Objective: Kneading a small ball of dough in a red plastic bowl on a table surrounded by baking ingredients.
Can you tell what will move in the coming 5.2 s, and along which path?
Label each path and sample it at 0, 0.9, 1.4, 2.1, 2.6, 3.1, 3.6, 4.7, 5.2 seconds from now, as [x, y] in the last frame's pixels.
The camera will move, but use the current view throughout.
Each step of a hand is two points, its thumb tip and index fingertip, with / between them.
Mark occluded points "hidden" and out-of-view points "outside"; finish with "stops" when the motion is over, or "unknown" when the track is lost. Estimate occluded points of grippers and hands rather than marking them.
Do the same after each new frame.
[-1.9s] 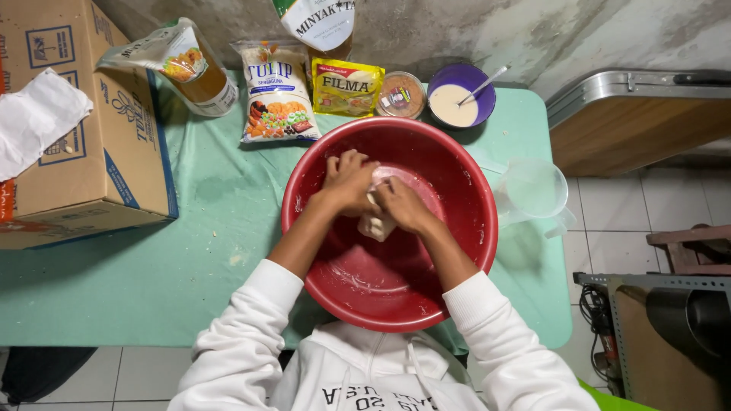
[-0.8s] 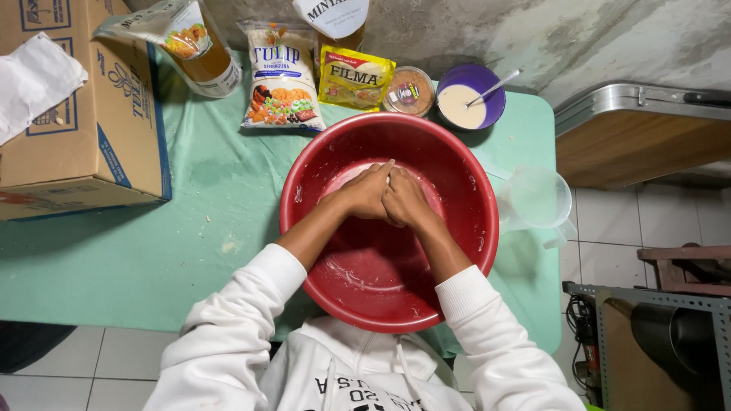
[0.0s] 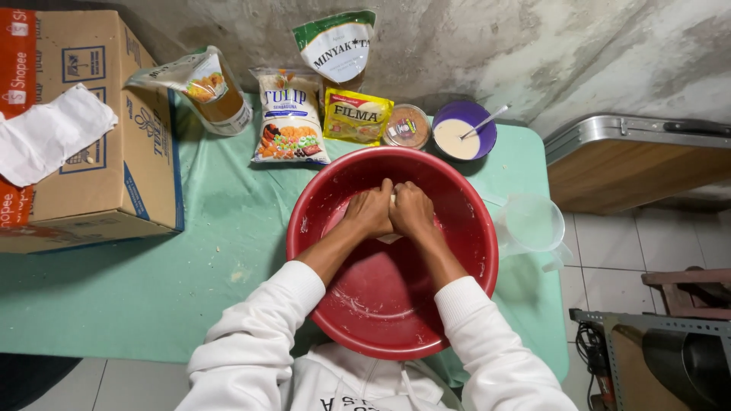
ball of pale dough: [391, 219] [397, 214] [390, 213] [393, 214] [393, 213] [394, 209] [391, 212] [392, 215] [385, 204]
left hand: [398, 221]/[388, 191] [400, 222]/[390, 197] [397, 231]/[386, 200] [398, 219]/[389, 199] [396, 224]/[386, 200] [394, 208]/[390, 193] [397, 232]/[388, 203] [391, 209]/[385, 198] [385, 213]/[389, 183]
right hand: [388, 194]/[394, 198] [401, 184]/[405, 201] [385, 196]/[388, 200] [398, 182]/[402, 198] [392, 187]/[398, 204] [401, 180]/[406, 192] [392, 192]/[398, 202] [393, 182]/[400, 202] [398, 180]/[405, 189]

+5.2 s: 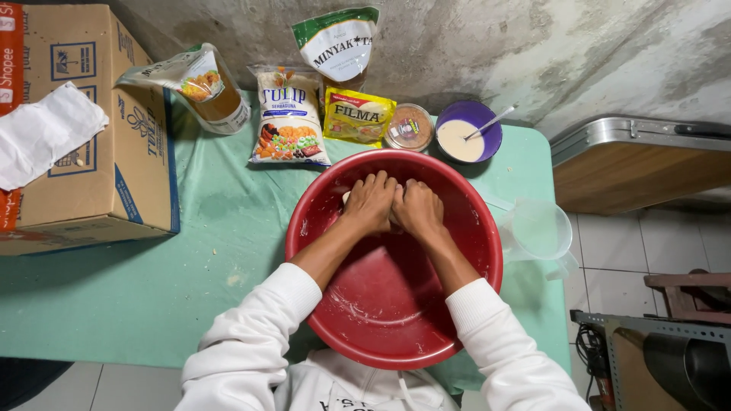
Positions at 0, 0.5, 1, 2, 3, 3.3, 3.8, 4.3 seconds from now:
ball of pale dough: [386, 211] [392, 225] [395, 217] [391, 216] [393, 232] [393, 251] [413, 302] [409, 299]
left hand: [386, 221]/[390, 190] [402, 248]/[384, 211] [391, 236]/[393, 190] [386, 230]/[391, 193] [391, 254]/[387, 220] [406, 213]/[401, 190] [385, 207]/[382, 201] [386, 210]/[381, 204]
right hand: [400, 187]/[407, 196] [394, 194]/[402, 213] [407, 185]/[415, 198] [396, 195]/[409, 201] [390, 253]/[402, 223] [406, 275]/[421, 254] [384, 244]/[397, 236] [368, 281]/[399, 253]

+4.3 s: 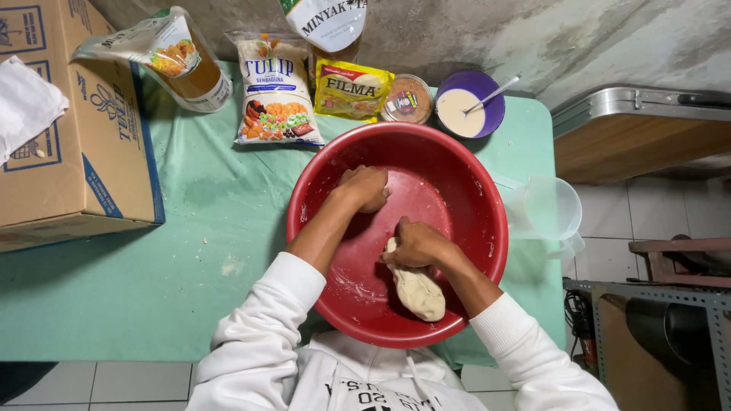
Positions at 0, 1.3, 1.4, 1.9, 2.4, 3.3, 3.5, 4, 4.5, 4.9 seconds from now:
ball of pale dough: [416, 285] [361, 256] [356, 258] [403, 250] [383, 276] [368, 282] [372, 294] [384, 237] [396, 248] [392, 252]
left hand: [389, 191]/[383, 185] [389, 196]/[382, 182] [389, 195]/[384, 182] [395, 185]/[379, 191] [395, 188]/[380, 189] [418, 291]/[389, 253] [403, 308]/[399, 258] [401, 227]/[387, 204] [415, 247]/[406, 230] [427, 254]/[399, 241]
right hand: [374, 269]/[404, 237] [356, 271]/[356, 266] [346, 273]/[351, 262] [400, 255]/[409, 225] [391, 295]/[367, 265] [407, 205]/[403, 204] [400, 214]/[403, 211] [402, 202]/[400, 203] [413, 192]/[411, 193] [414, 190]/[414, 193]

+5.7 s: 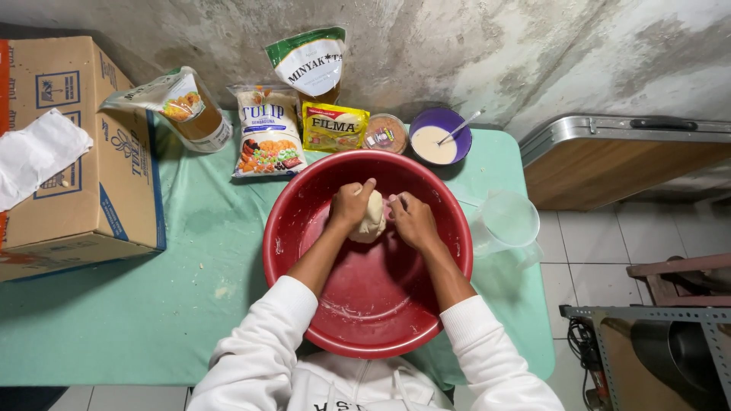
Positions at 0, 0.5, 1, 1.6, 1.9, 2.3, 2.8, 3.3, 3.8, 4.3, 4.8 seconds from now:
ball of pale dough: [368, 218] [370, 255] [367, 248] [365, 232] [369, 241] [375, 234] [385, 236] [384, 230] [374, 234] [369, 237] [366, 236]
left hand: [373, 183]/[370, 200] [387, 235]/[380, 236] [390, 232]/[387, 233] [372, 197]/[372, 209] [395, 190]/[377, 209] [389, 189]/[376, 198] [378, 188]/[377, 218] [382, 191]/[378, 208] [379, 209]/[373, 217] [366, 205]/[355, 206] [362, 213]/[346, 218]
right hand: [391, 199]/[388, 208] [395, 239]/[396, 229] [394, 231]/[400, 224] [358, 200]/[366, 215] [375, 211]/[379, 219] [387, 199]/[389, 208] [388, 196]/[393, 213] [393, 190]/[393, 209] [375, 205]/[373, 223] [368, 207]/[384, 214] [362, 235]/[376, 228]

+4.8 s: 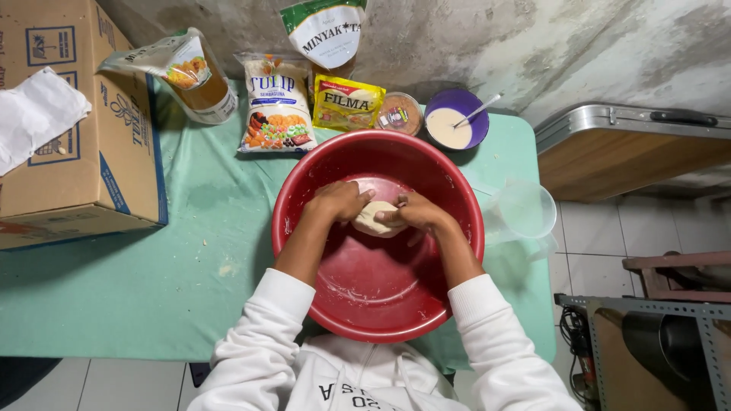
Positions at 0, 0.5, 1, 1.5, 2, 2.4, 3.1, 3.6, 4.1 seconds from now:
ball of pale dough: [378, 218] [372, 220] [368, 221] [373, 222] [374, 221] [374, 223] [380, 230] stops
left hand: [375, 195]/[357, 198] [371, 209]/[354, 194] [365, 223]/[354, 205] [369, 229]/[355, 200] [368, 223]/[364, 206] [365, 223]/[371, 209] [374, 225]/[364, 220] [374, 228]/[357, 233] [374, 230]/[356, 236]
right hand: [375, 217]/[387, 210] [377, 220]/[379, 205] [379, 212]/[388, 197] [367, 227]/[393, 229] [370, 226]/[383, 220] [381, 231]/[380, 221] [426, 199]/[422, 213] [523, 230]/[529, 242] [556, 207]/[554, 185]

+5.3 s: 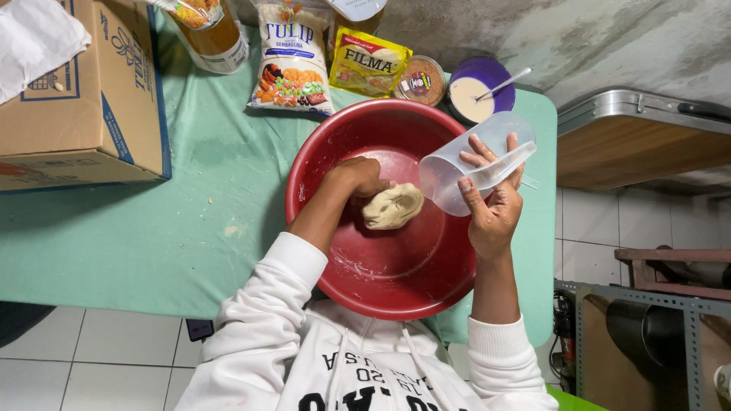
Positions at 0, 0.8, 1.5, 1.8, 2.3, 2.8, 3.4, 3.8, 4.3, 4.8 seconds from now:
ball of pale dough: [393, 207] [392, 207] [393, 207] [393, 207] [390, 205] [391, 206] [391, 188] [388, 186] [388, 185] [377, 182]
clear plastic measuring jug: [474, 164] [467, 165] [470, 166] [492, 172] [545, 209] [541, 216] stops
left hand: [395, 188]/[372, 193] [394, 188]/[373, 188] [394, 188]/[373, 190] [394, 189]/[373, 190] [394, 183]/[367, 190] [392, 183]/[374, 182] [373, 194]/[382, 167] [375, 214]/[382, 177] [384, 197]/[374, 180] [380, 157]/[376, 167]
right hand: [460, 176]/[462, 156] [447, 179]/[450, 158] [450, 179]/[453, 159] [512, 167]/[513, 145] [586, 208]/[579, 212] [577, 246]/[583, 257] [391, 217]/[400, 171] [378, 211]/[389, 167] [387, 191]/[390, 179] [366, 197]/[383, 163]

